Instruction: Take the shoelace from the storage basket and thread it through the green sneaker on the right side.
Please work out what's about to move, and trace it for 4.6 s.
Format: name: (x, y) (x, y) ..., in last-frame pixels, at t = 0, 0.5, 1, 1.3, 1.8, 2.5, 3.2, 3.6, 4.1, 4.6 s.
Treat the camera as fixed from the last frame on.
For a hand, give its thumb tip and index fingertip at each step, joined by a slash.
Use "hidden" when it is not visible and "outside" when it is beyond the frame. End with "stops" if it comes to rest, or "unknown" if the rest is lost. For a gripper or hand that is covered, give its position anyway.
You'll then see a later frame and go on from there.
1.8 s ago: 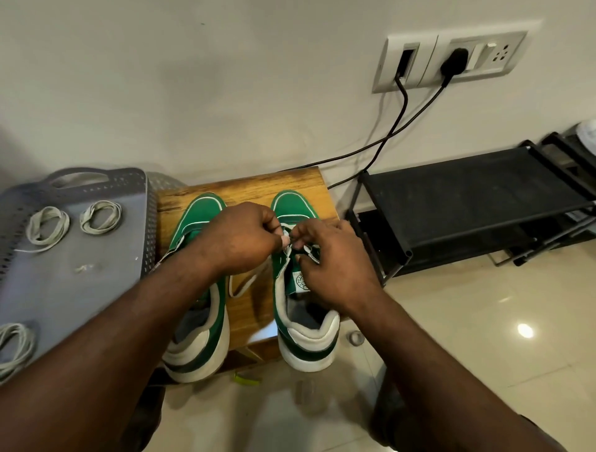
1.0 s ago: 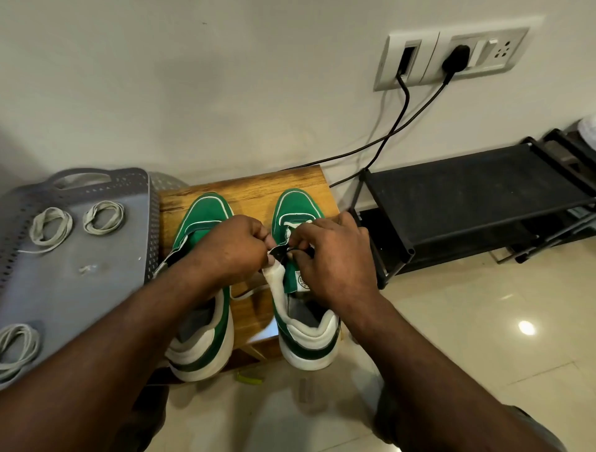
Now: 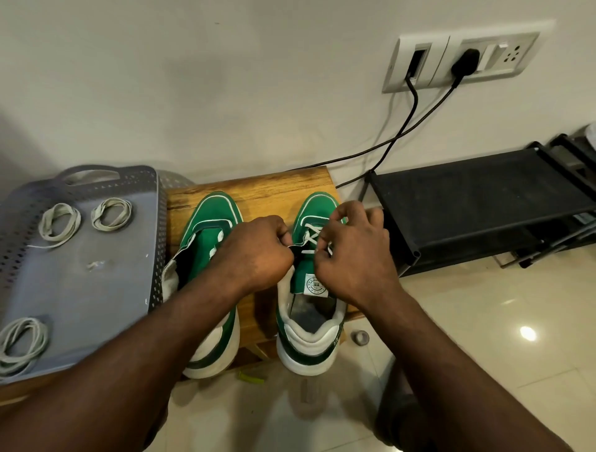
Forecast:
white shoelace: (311, 238) (312, 239) (318, 241) (310, 240) (312, 245) (306, 239) (306, 242) (323, 243) (321, 243) (305, 241)
right hand: (316, 247)/(321, 237) (319, 244)/(319, 240) (333, 227)/(331, 240) (301, 243)/(304, 250) (296, 250)/(302, 246) (300, 250)/(303, 245) (300, 249)/(304, 245) (339, 229)/(345, 241) (330, 232)/(336, 243) (304, 252)/(304, 244)

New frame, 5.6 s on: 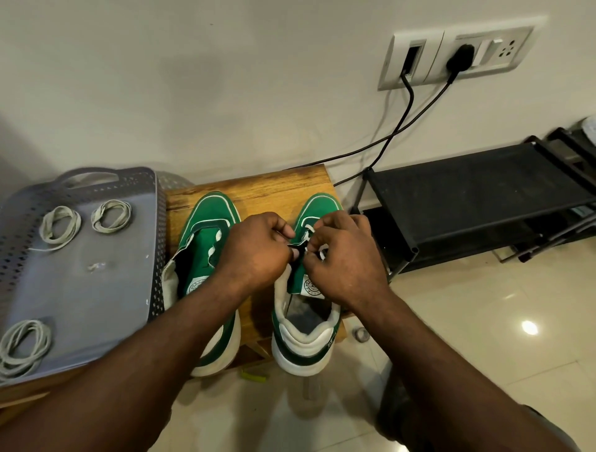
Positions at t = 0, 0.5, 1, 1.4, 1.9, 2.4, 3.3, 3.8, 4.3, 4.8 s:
white shoelace: (308, 239) (308, 233) (308, 240) (310, 238) (305, 242) (302, 248) (283, 242) (283, 223) (306, 242) (304, 238)
left hand: (297, 250)/(294, 237) (291, 250)/(291, 241) (292, 251)/(286, 239) (299, 256)/(291, 231) (299, 257)/(301, 252) (282, 233)/(279, 243) (249, 177)/(249, 189) (260, 164)/(267, 188) (288, 238)/(289, 252) (272, 231)/(271, 207)
right hand: (307, 254)/(308, 251) (311, 229)/(311, 223) (311, 249)/(314, 240) (313, 250)/(321, 245) (311, 254)/(311, 244) (307, 258)/(301, 230) (308, 257)/(304, 227) (310, 257)/(306, 227) (308, 257)/(306, 229) (322, 232)/(326, 222)

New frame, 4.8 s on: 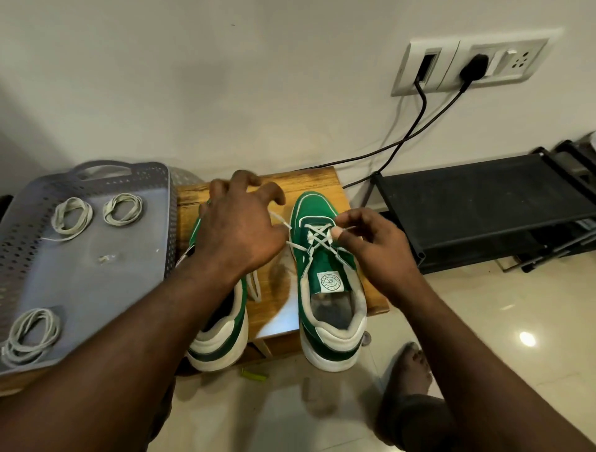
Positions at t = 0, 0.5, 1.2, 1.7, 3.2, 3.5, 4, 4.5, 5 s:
white shoelace: (315, 238) (318, 238) (320, 238) (319, 237) (324, 234) (327, 232) (321, 235) (314, 234) (311, 227)
left hand: (284, 229)/(284, 206) (298, 246)/(300, 251) (300, 246)/(298, 253) (288, 229)/(289, 231) (316, 204)/(314, 186) (322, 209)/(327, 211) (328, 212)/(330, 171) (299, 264)/(293, 260) (291, 263)/(290, 254)
right hand: (333, 232)/(337, 223) (340, 242)/(348, 248) (345, 236)/(349, 245) (362, 216)/(354, 213) (369, 208)/(364, 201) (370, 206)/(363, 199) (374, 211)/(363, 190) (332, 227)/(323, 219) (314, 252)/(309, 250)

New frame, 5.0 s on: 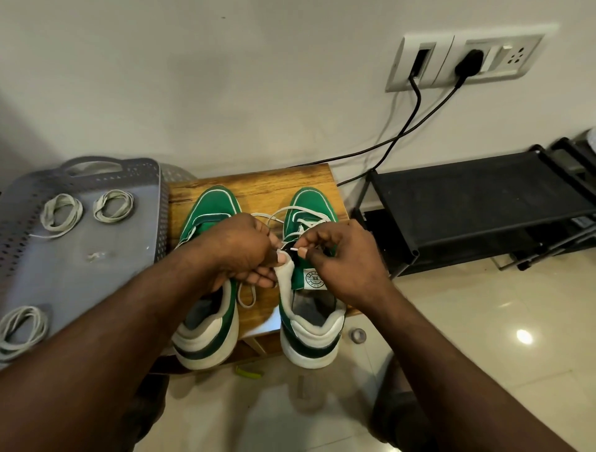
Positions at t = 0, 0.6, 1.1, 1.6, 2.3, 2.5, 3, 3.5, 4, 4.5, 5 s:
white shoelace: (301, 224) (302, 225) (301, 228) (284, 233) (281, 229) (277, 238) (277, 234) (301, 234) (302, 236) (298, 233) (294, 233)
left hand: (281, 260)/(280, 251) (297, 264)/(290, 248) (288, 238)/(292, 240) (228, 179)/(231, 185) (242, 153)/(254, 163) (236, 162)/(229, 174) (272, 165)/(262, 183) (299, 247)/(291, 248) (290, 244)/(295, 239) (285, 242)/(286, 253) (277, 242)/(284, 253)
right hand: (304, 249)/(299, 247) (305, 246)/(317, 238) (303, 248)/(315, 243) (306, 254)/(305, 231) (308, 251)/(303, 225) (312, 248)/(304, 222) (312, 246)/(306, 225) (309, 246)/(312, 227) (313, 241)/(315, 229) (301, 248)/(302, 239) (301, 245)/(304, 238)

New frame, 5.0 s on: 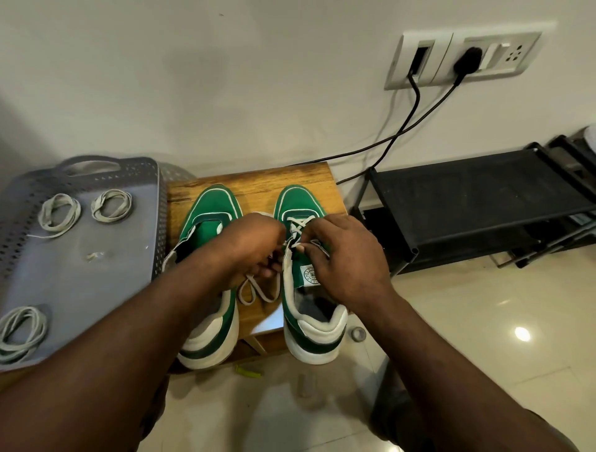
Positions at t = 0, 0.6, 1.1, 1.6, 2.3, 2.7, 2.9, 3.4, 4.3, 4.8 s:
white shoelace: (295, 231) (302, 234) (305, 233) (306, 235) (300, 232) (298, 237) (297, 238) (303, 234) (309, 235) (304, 233)
left hand: (277, 241)/(285, 252) (293, 237)/(284, 248) (275, 244)/(286, 245) (296, 247)/(299, 238) (290, 236)/(283, 250) (288, 251)/(289, 258) (292, 251)/(292, 253) (285, 246)/(288, 258) (303, 233)/(295, 247) (293, 241)/(293, 244)
right hand: (302, 244)/(305, 236) (307, 241)/(313, 228) (311, 241)/(323, 233) (316, 236)/(322, 230) (302, 250)/(299, 246) (301, 242)/(299, 254) (300, 247)/(301, 249) (311, 246)/(312, 237) (320, 236)/(324, 227) (312, 247)/(313, 235)

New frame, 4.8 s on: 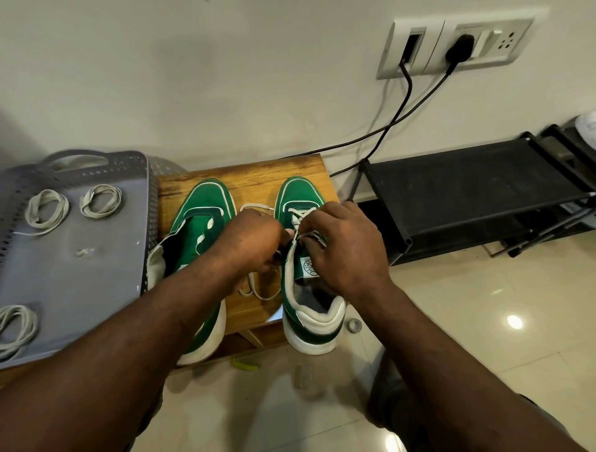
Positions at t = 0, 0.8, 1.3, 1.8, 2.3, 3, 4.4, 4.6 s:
white shoelace: (296, 225) (293, 236) (302, 228) (295, 228) (288, 230) (291, 226) (309, 224) (314, 217)
left hand: (286, 233)/(286, 236) (279, 237)/(287, 243) (281, 223)/(282, 229) (279, 216)/(273, 226) (279, 222)/(284, 224) (284, 170)/(298, 170) (306, 210)/(310, 221) (273, 209)/(278, 214)
right hand: (304, 239)/(305, 227) (303, 242)/(302, 230) (309, 236)/(312, 219) (303, 234)/(307, 223) (299, 231)/(302, 215) (294, 235)/(292, 211) (320, 212)/(319, 229) (389, 174)/(381, 192)

